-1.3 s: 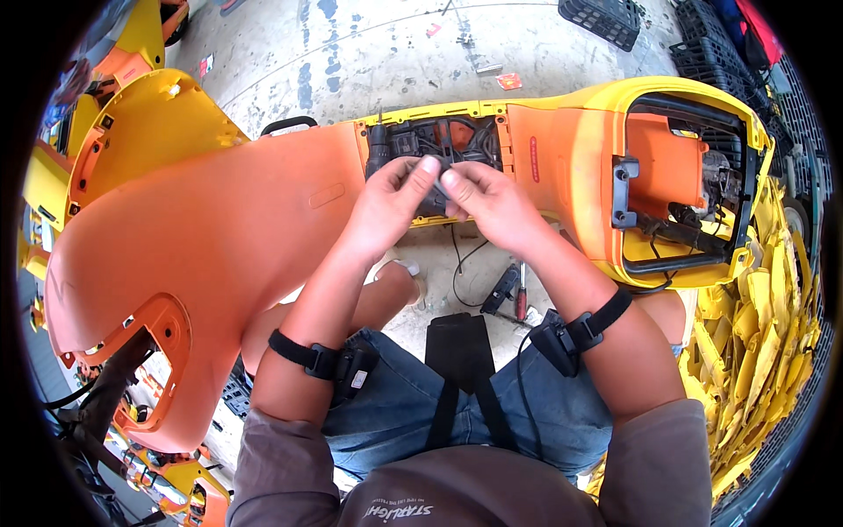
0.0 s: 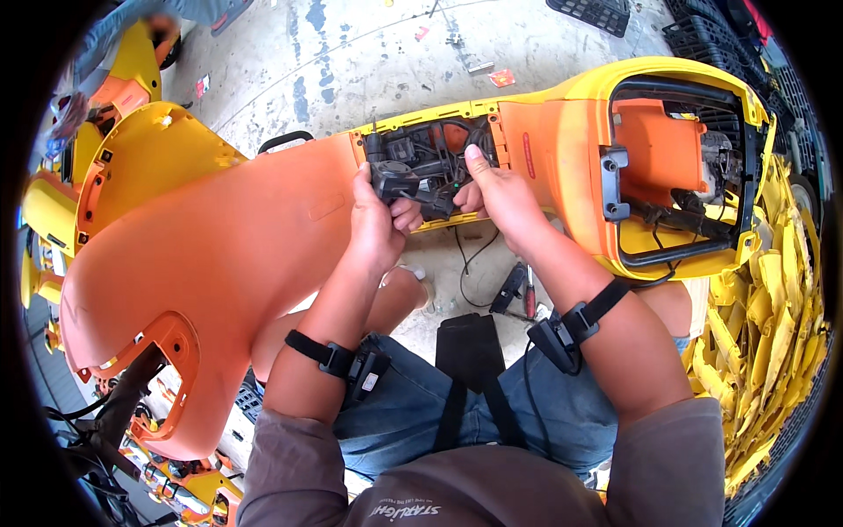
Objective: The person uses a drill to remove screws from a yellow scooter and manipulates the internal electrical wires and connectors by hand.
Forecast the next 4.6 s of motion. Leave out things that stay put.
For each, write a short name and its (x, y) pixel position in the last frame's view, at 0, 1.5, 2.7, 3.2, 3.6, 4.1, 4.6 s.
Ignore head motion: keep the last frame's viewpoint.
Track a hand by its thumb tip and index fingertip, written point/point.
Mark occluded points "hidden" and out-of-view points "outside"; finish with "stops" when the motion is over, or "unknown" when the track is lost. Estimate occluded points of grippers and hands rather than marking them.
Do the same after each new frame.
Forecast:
black cordless drill: (402, 186) (380, 183) (394, 191) stops
small black square module with cable: hidden hidden (425, 188) (412, 215) (394, 191) (392, 243) (388, 262)
left hand: (361, 163)/(411, 180) (408, 169)/(420, 202) (422, 171)/(431, 174) (412, 223)/(396, 230) (393, 193)/(386, 198) (397, 258)/(375, 254) (383, 274)/(369, 260)
right hand: (460, 166)/(459, 189) (460, 222)/(472, 201) (437, 192)/(434, 195) (430, 260)/(432, 232) (422, 253)/(428, 205) (460, 222)/(450, 202) (452, 176)/(461, 179)

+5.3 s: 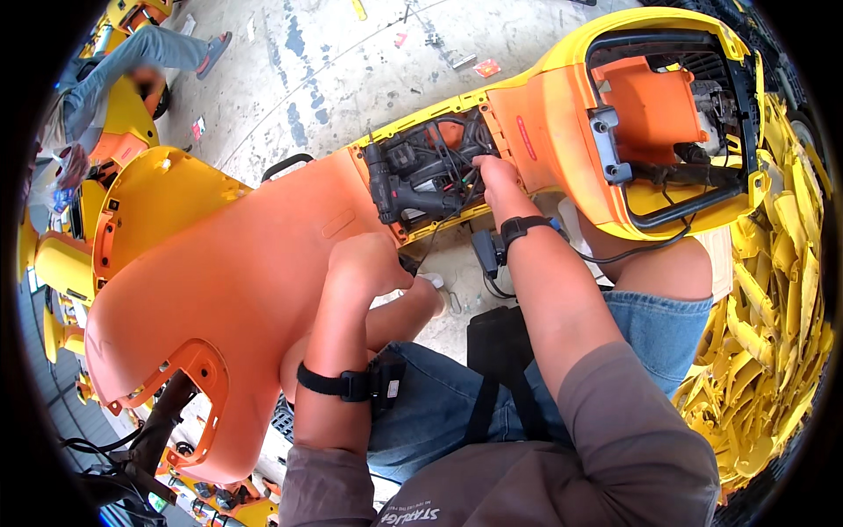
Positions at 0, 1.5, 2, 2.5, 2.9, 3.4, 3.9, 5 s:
small black square module with cable: (407, 265) (340, 174) (345, 175) (350, 177) (342, 162) (396, 169) (420, 166) hidden
left hand: (402, 281)/(383, 274) (334, 172)/(339, 192) (344, 173)/(345, 192) (349, 177)/(345, 203) (337, 159)/(341, 185) (392, 166)/(391, 183) (396, 193)/(376, 208) (417, 215)/(401, 222)
right hand: (476, 157)/(479, 162) (478, 183)/(482, 186) (472, 191)/(477, 189) (469, 191)/(481, 189) (459, 178)/(475, 192) (421, 152)/(394, 161) (425, 159)/(429, 151) (458, 132)/(460, 130)

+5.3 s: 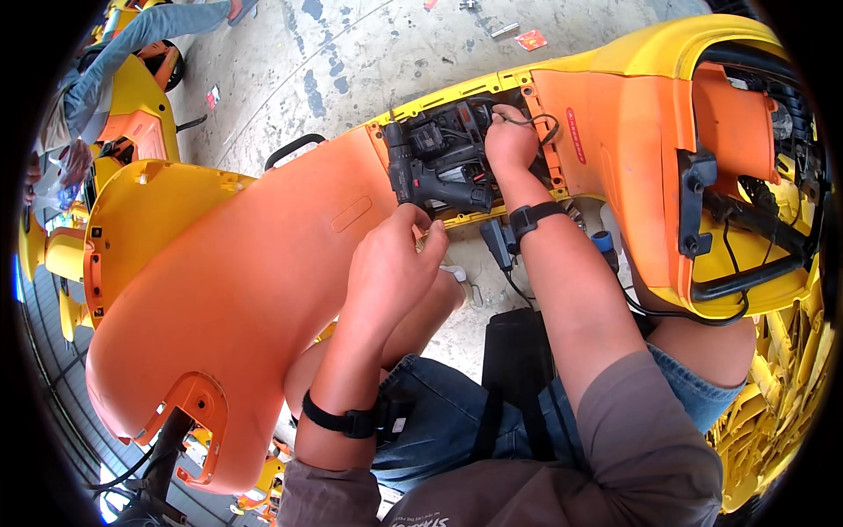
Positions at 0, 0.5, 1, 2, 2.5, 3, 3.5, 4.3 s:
left hand: (440, 226)/(422, 230) (438, 226)/(424, 229) (438, 227)/(425, 229) (466, 146)/(452, 130) (485, 137)/(466, 127) (484, 142)/(461, 126) (479, 150)/(455, 128) (459, 155)/(449, 140)
right hand: (495, 116)/(494, 112) (496, 123)/(491, 114) (492, 116)/(485, 111) (493, 118)/(484, 112) (490, 119)/(495, 108) (482, 129)/(484, 112) stops

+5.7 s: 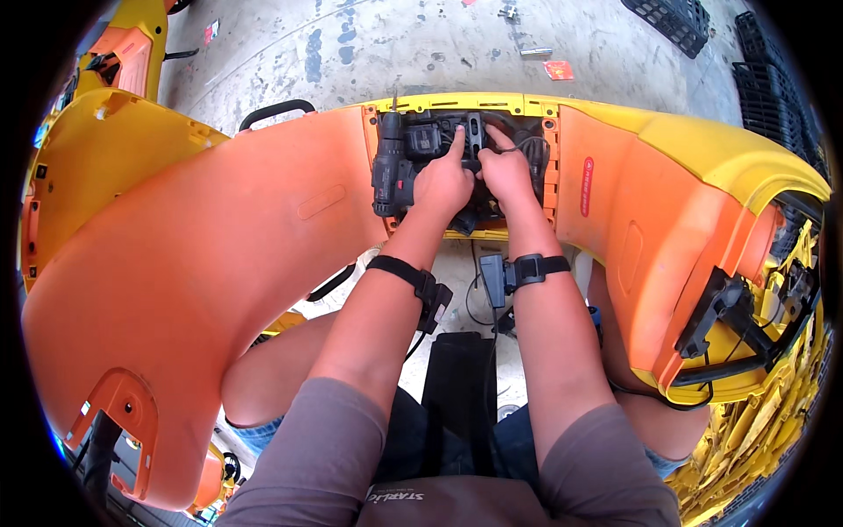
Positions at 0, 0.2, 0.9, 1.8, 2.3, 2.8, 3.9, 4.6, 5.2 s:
left hand: (464, 175)/(457, 130) (461, 176)/(459, 128) (457, 174)/(460, 129) (476, 156)/(460, 134) (472, 157)/(461, 136) (435, 162)/(444, 159) stops
right hand: (482, 150)/(486, 129) (492, 149)/(497, 140) (480, 145)/(498, 128) (472, 146)/(496, 130) stops

